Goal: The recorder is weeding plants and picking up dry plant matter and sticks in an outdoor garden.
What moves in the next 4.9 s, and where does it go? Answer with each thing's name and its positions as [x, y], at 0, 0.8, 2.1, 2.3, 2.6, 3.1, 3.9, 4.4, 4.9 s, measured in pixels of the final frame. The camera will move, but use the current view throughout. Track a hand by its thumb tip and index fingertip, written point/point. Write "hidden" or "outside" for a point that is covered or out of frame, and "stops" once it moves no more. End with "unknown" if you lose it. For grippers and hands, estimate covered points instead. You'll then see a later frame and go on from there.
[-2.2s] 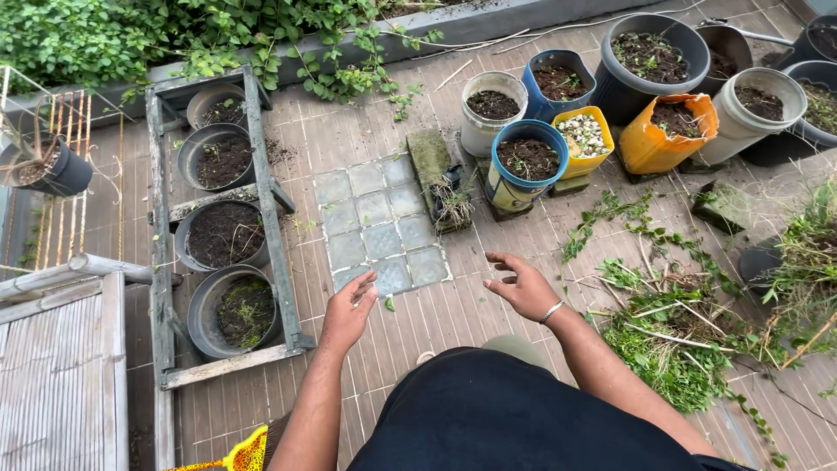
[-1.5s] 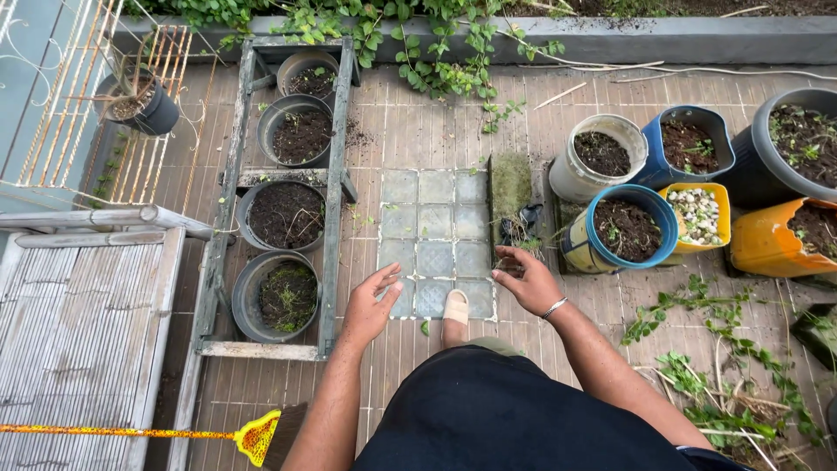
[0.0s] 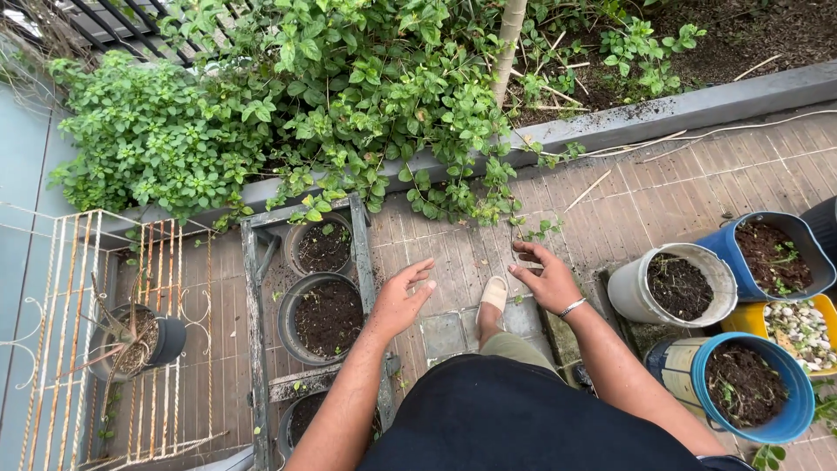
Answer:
left hand: [433, 287]/[431, 260] [492, 118]/[490, 105] [470, 71]/[465, 83] [488, 51]/[490, 30] [532, 31]/[532, 22] outside outside outside outside
right hand: [513, 268]/[515, 246] [564, 118]/[565, 106] [552, 60]/[556, 49] [569, 52]/[572, 41] [625, 32]/[625, 21] outside outside outside outside

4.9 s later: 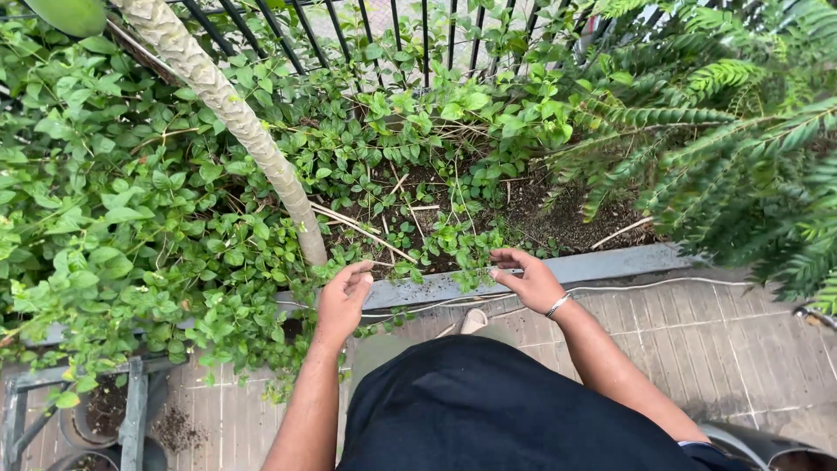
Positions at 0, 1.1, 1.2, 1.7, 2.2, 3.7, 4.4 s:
left hand: [369, 279]/[369, 262] [421, 272]/[417, 259] [420, 272]/[416, 259] [395, 293]/[388, 279] [388, 299]/[381, 285] [413, 290]/[399, 282] [419, 300]/[411, 296]
right hand: [494, 275]/[492, 254] [531, 241]/[523, 228] [528, 241]/[521, 227] [511, 230]/[503, 217] [506, 230]/[499, 215] [420, 222]/[434, 219] [430, 209]/[433, 206]

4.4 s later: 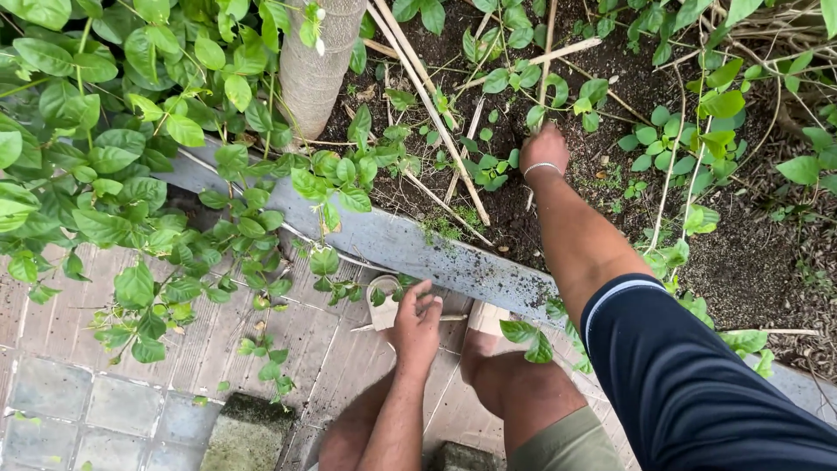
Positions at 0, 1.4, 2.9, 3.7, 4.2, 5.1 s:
bundle of long dry sticks: [430, 107] [429, 236] [264, 373] [357, 277] [351, 279] [424, 313]
thin dry stick: [447, 318] [447, 318] [447, 318] [447, 318] [389, 350] [414, 341]
left hand: [438, 301]/[429, 283] [452, 308]/[430, 280] [349, 414]/[356, 392] [374, 304]/[372, 300] [380, 359]/[376, 350] [437, 365]/[437, 356]
right hand: [536, 135]/[543, 132] [481, 328]/[484, 312] [377, 381]/[388, 356] [397, 273]/[403, 261] [395, 273]/[402, 262] [513, 347]/[524, 336]

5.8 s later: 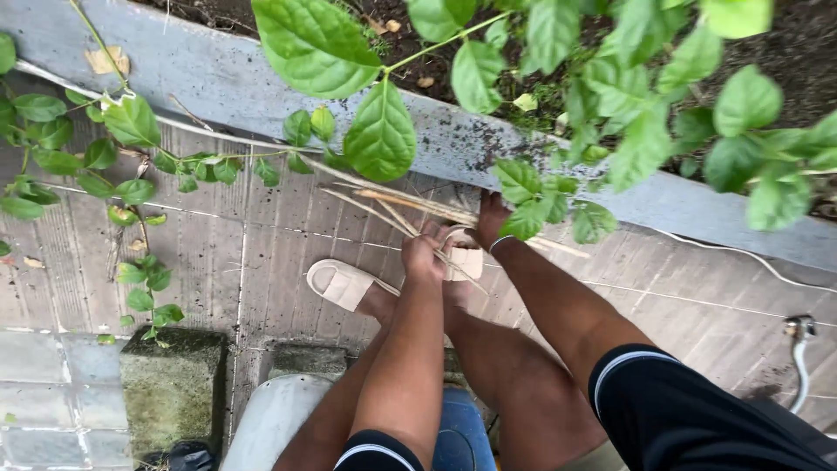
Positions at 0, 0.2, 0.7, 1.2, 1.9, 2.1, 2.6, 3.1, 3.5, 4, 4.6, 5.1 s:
bundle of long dry sticks: [425, 205] [432, 175] [412, 166] [272, 230] outside outside outside outside outside outside stops
thin dry stick: [399, 228] [399, 193] [369, 215] hidden hidden hidden hidden hidden hidden hidden hidden hidden
left hand: [434, 240]/[421, 217] [442, 223]/[431, 202] [425, 234]/[415, 213] [324, 349]/[290, 295] outside outside outside outside outside outside outside outside
right hand: [465, 231]/[489, 184] [466, 207]/[493, 177] [474, 197]/[480, 184] [342, 337]/[335, 298] unknown

